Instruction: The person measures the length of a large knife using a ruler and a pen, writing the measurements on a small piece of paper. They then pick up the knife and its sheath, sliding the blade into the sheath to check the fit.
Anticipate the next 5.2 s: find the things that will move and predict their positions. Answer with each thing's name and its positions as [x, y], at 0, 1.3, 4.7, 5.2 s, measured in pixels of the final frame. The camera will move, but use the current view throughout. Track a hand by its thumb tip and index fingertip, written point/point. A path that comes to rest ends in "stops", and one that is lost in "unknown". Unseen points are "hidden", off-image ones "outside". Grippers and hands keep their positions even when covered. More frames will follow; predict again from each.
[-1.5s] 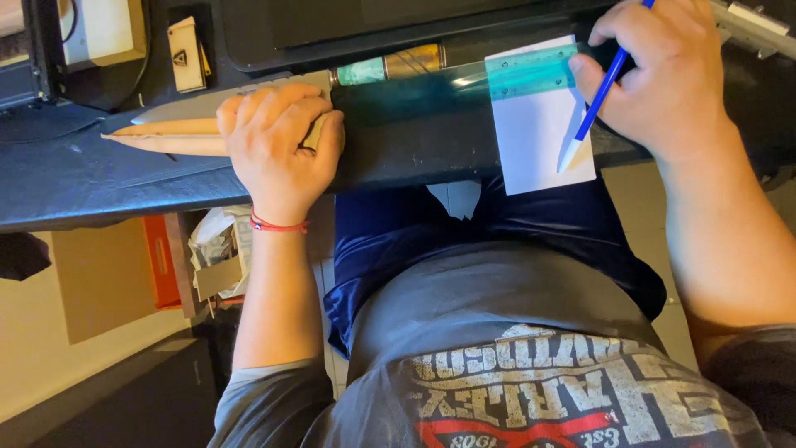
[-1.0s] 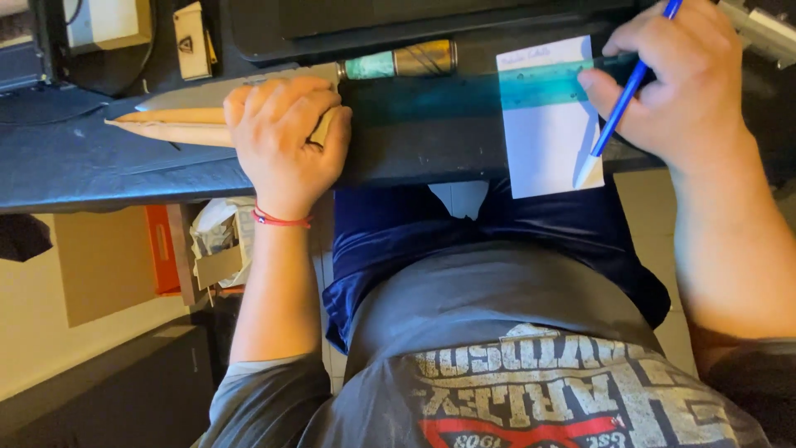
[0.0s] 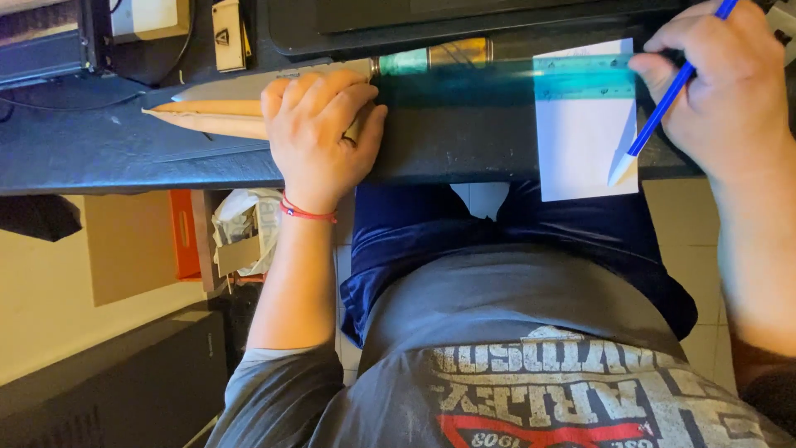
green transparent ruler: [522, 82] [540, 95] [568, 151] [444, 23]
blue pen with white cap: [674, 91] [679, 112] [756, 265] [726, 213]
tan leather knife sheath: [251, 119] [245, 112] [252, 56] [230, 64]
left hand: [381, 99]/[372, 97] [382, 99]/[374, 89] [376, 77]/[375, 70] [360, 67]/[361, 66]
right hand: [628, 53]/[657, 51] [604, 135]/[662, 85] [690, 206]/[689, 171] unknown

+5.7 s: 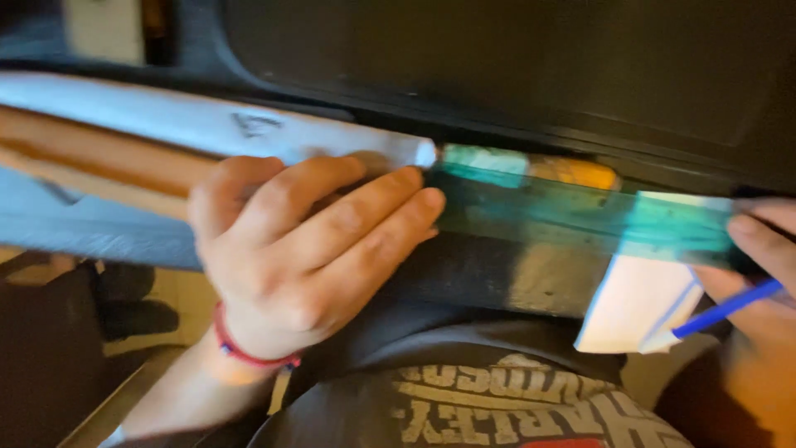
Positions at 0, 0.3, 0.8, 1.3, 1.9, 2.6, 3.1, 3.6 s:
green transparent ruler: [609, 220] [611, 221] [605, 226] [633, 239] [676, 232] [667, 227] [661, 227] [668, 226]
blue pen with white cap: [744, 300] [770, 288] [762, 292] [795, 306] outside [782, 301] [776, 303] [795, 300]
tan leather knife sheath: [143, 172] [164, 179] [156, 186] [150, 219] [210, 250] [205, 241] [208, 239] [224, 238]
left hand: [429, 210]/[433, 199] [422, 190]/[427, 201] [410, 193]/[418, 207] [440, 247]/[437, 231] [508, 231]/[495, 213] [507, 227]/[486, 224] [502, 224]/[482, 220] [512, 222]/[491, 214]
right hand: [698, 253]/[743, 212] [687, 234]/[737, 215] [680, 251]/[728, 214] [711, 243]/[777, 237] [734, 239]/outside [760, 235]/[794, 220] [761, 237]/[790, 220] [773, 228]/[790, 231]

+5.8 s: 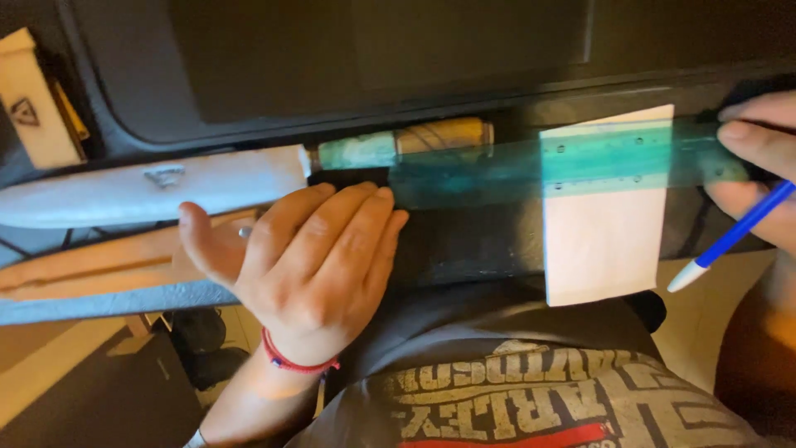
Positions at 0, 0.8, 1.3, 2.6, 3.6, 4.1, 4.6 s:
green transparent ruler: [578, 165] [581, 154] [586, 208] [631, 288] [614, 286] stops
blue pen with white cap: [751, 218] [746, 209] [787, 258] [757, 216] [680, 163] [672, 154] [666, 157]
tan leather knife sheath: [155, 255] [148, 260] [153, 290] [171, 296] stops
left hand: [387, 194]/[387, 196] [405, 202]/[389, 198] [405, 226]/[386, 246] [593, 352]/[602, 283] [585, 339]/[594, 285] stops
right hand: [718, 159]/[722, 113] [707, 144]/[716, 105] [691, 235]/[735, 207] [660, 206]/[615, 217] [578, 186]/[586, 184] [562, 170]/[589, 193] [559, 173]/[583, 193]

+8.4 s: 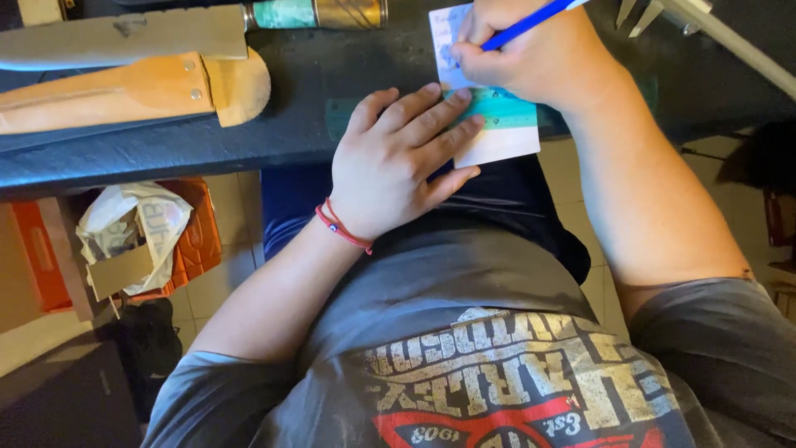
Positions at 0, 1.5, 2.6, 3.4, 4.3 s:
blue pen with white cap: [535, 19] [546, 5] outside outside [611, 3]
right hand: [457, 52]/[471, 61] [454, 42]/[480, 56] [481, 35]/[507, 52] [491, 43]/[519, 51] [483, 43]/[524, 59]

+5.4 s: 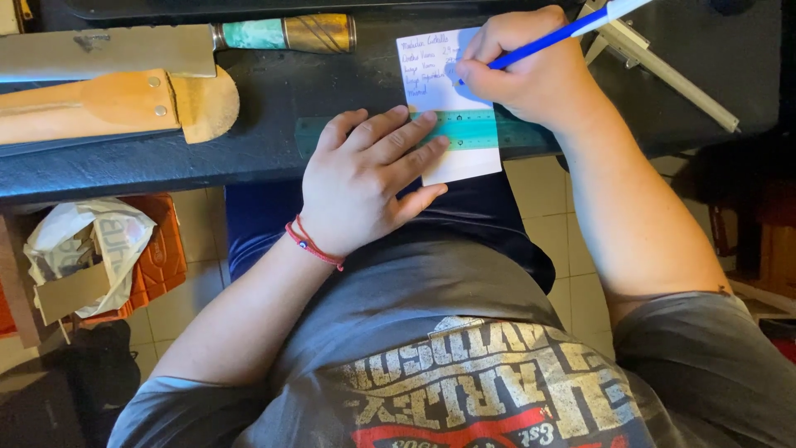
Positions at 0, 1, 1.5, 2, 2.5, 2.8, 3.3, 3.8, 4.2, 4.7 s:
right hand: [454, 67]/[485, 81] [457, 66]/[487, 85] [454, 64]/[487, 82] [457, 64]/[489, 81] [458, 61]/[487, 77] [466, 61]/[495, 77] [463, 64]/[492, 80] [465, 64]/[494, 80] [467, 60]/[496, 79] [477, 53]/[502, 78]

